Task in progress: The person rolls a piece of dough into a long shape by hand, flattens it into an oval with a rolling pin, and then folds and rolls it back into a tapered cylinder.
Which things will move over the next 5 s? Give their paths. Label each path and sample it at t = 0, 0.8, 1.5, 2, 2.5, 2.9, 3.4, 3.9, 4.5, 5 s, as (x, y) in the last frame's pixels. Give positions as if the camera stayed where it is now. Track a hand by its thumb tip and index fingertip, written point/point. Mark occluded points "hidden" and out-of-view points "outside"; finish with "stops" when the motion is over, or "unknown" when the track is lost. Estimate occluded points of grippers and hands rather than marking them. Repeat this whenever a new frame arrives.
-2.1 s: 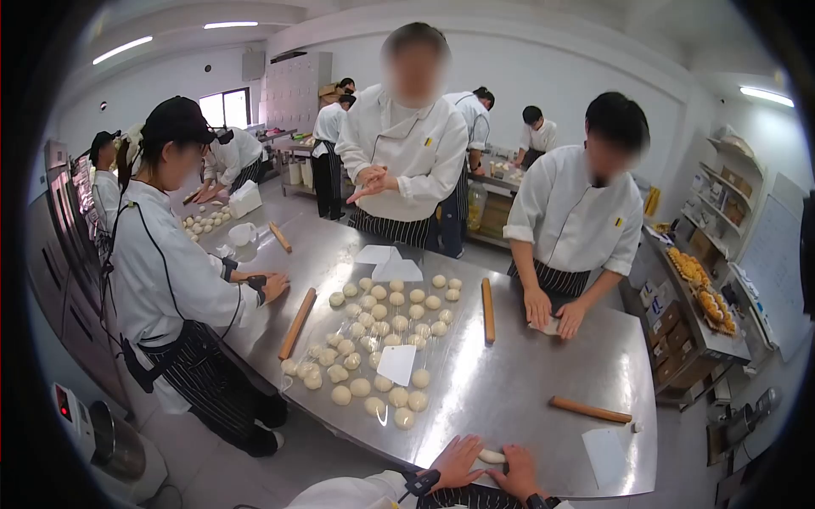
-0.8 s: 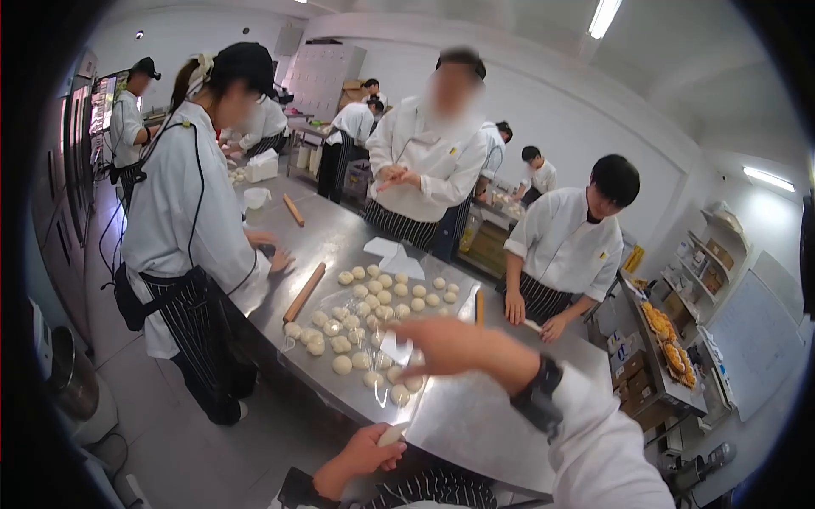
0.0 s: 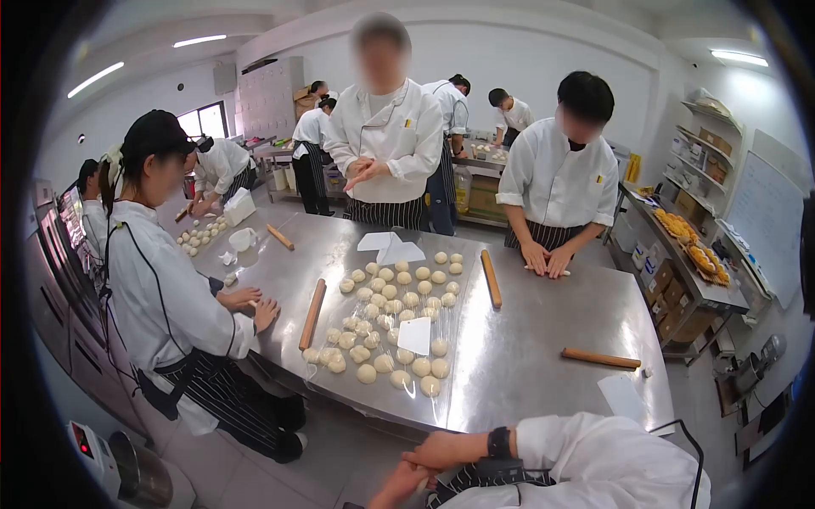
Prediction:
long tapered piece of dough: hidden (513, 411) hidden hidden hidden (525, 374) (526, 376) (524, 367) stops
left hand: (435, 470)/(436, 464) (502, 420)/(504, 409) (534, 368)/(518, 348) (532, 407)/(522, 379) (530, 355)/(515, 335) (534, 386)/(520, 360) (532, 394)/(519, 366) (476, 354)/(476, 357) (492, 371)/(495, 354) (497, 372)/(498, 362)
right hand: (431, 474)/(410, 461) (514, 419)/(513, 413) (518, 367)/(525, 351) (515, 407)/(526, 384) (518, 350)/(529, 334) (519, 381)/(530, 358) (519, 384)/(530, 364) (558, 360)/(556, 359) (545, 376)/(549, 355) (546, 374)/(550, 366)

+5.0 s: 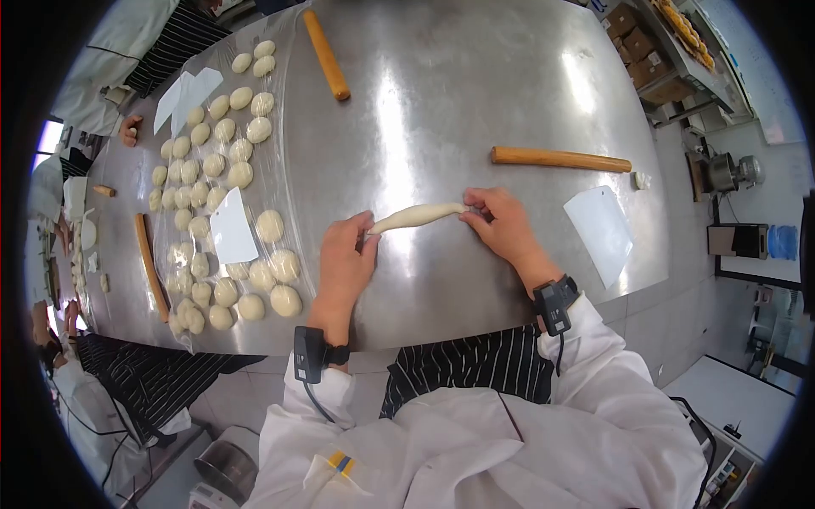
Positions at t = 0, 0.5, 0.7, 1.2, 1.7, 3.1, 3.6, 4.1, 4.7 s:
long tapered piece of dough: (418, 215) (425, 213) (424, 204) (419, 217) (412, 212) (413, 242) (420, 360) (347, 428) (342, 363)
left hand: (373, 234)/(368, 216) (436, 249)/(417, 198) (443, 236)/(416, 181) (437, 261)/(402, 204) (426, 224)/(392, 177) (397, 260)/(392, 242) (404, 395)/(401, 372) (370, 435)/(330, 396) (321, 401)/(313, 383)
right hand: (465, 213)/(469, 196) (440, 230)/(440, 192) (418, 214)/(423, 174) (421, 247)/(418, 202) (415, 220)/(418, 175) (425, 255)/(424, 230) (431, 389)/(420, 364) (349, 463)/(325, 448) (361, 402)/(347, 376)

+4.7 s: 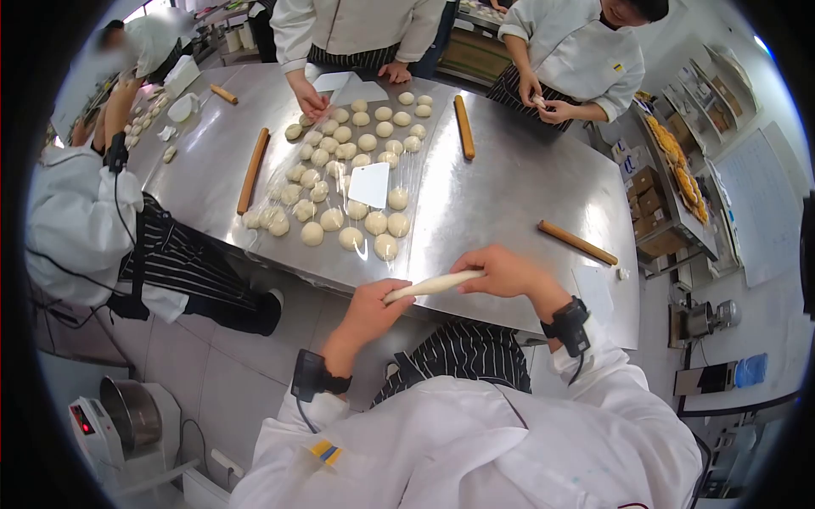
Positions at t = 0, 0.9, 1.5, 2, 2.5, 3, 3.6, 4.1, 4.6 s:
long tapered piece of dough: (434, 285) (454, 191) stops
left hand: (411, 301)/(410, 287) (433, 254)/(421, 247) (436, 322)/(439, 299) (404, 357)/(401, 336) (368, 369)/(361, 359) (335, 415)/(336, 405) (335, 365)/(328, 344) (344, 393)/(336, 376) (343, 412)/(337, 408)
right hand: (461, 292)/(456, 276) (505, 223)/(509, 206) (498, 303)/(502, 291) (495, 367)/(494, 354) (486, 380)/(485, 368) (512, 333)/(512, 324) unknown

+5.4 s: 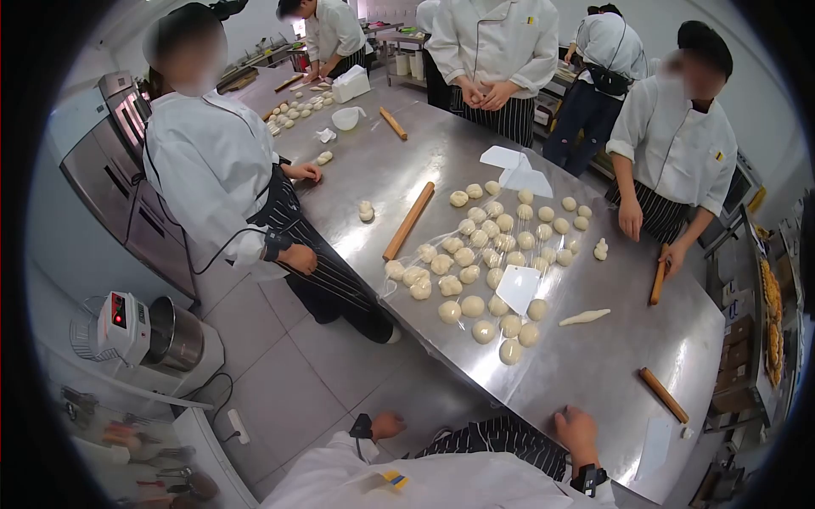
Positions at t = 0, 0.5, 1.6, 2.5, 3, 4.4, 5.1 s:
left hand: (403, 425)/(401, 418) (378, 240)/(355, 220) (366, 216)/(350, 201) (395, 424)/(386, 416) (469, 433)/(469, 422) (582, 328)/(579, 317) (556, 396)/(562, 387)
right hand: (557, 418)/(570, 406) (554, 421)/(567, 410) (554, 420)/(569, 408) (555, 421)/(563, 409) (591, 422)/(592, 416) (596, 323)/(598, 310) (614, 286)/(614, 277)

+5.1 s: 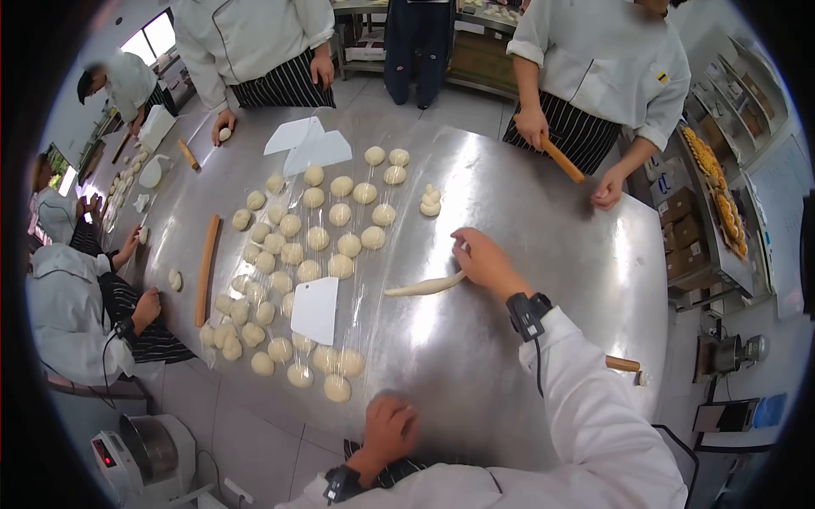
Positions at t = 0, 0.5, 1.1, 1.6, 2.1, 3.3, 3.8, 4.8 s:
left hand: (414, 423)/(414, 414) (408, 431)/(407, 426) (406, 427)/(406, 421) (436, 237)/(425, 207) (368, 361)/(365, 340) (371, 349)/(369, 337) (363, 356)/(362, 348) (366, 392)/(361, 379)
right hand: (456, 251)/(454, 236) (449, 197)/(439, 172) (487, 429)/(487, 427) (498, 434)/(497, 431) (499, 431)/(498, 430) (500, 434)/(497, 426) (438, 412)/(433, 393) (357, 371)/(342, 350)

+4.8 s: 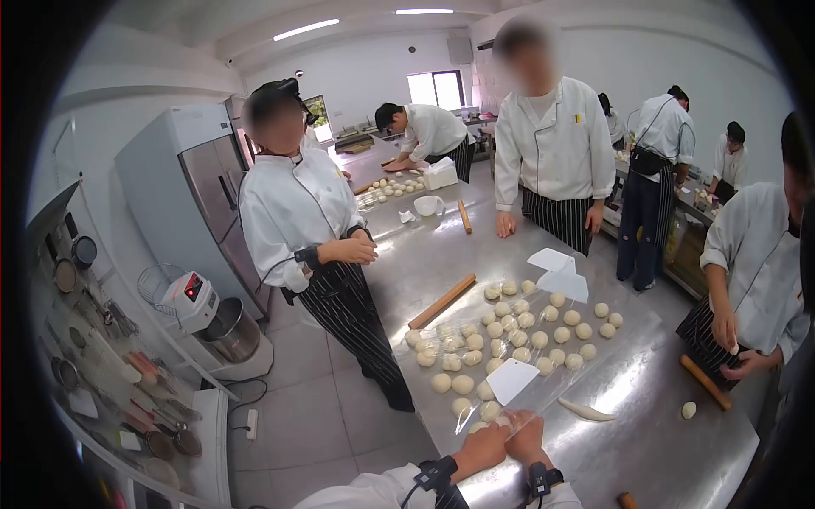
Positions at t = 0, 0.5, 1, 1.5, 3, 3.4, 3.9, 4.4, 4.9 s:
round dough ball: hidden (505, 426) (562, 487) outside hidden hidden outside outside hidden
left hand: (499, 446)/(503, 437) (490, 446)/(493, 444) (489, 460)/(494, 454) outside/(525, 508) (512, 505)/(524, 495) (509, 505)/(521, 496) outside/(581, 504) outside outside
right hand: (498, 434)/(504, 414) (494, 437)/(504, 417) (563, 482)/(560, 472) outside (561, 507)/(580, 497) outside/(572, 506) (764, 335)/(791, 308) (784, 265)/(801, 257) (616, 463)/(622, 453)

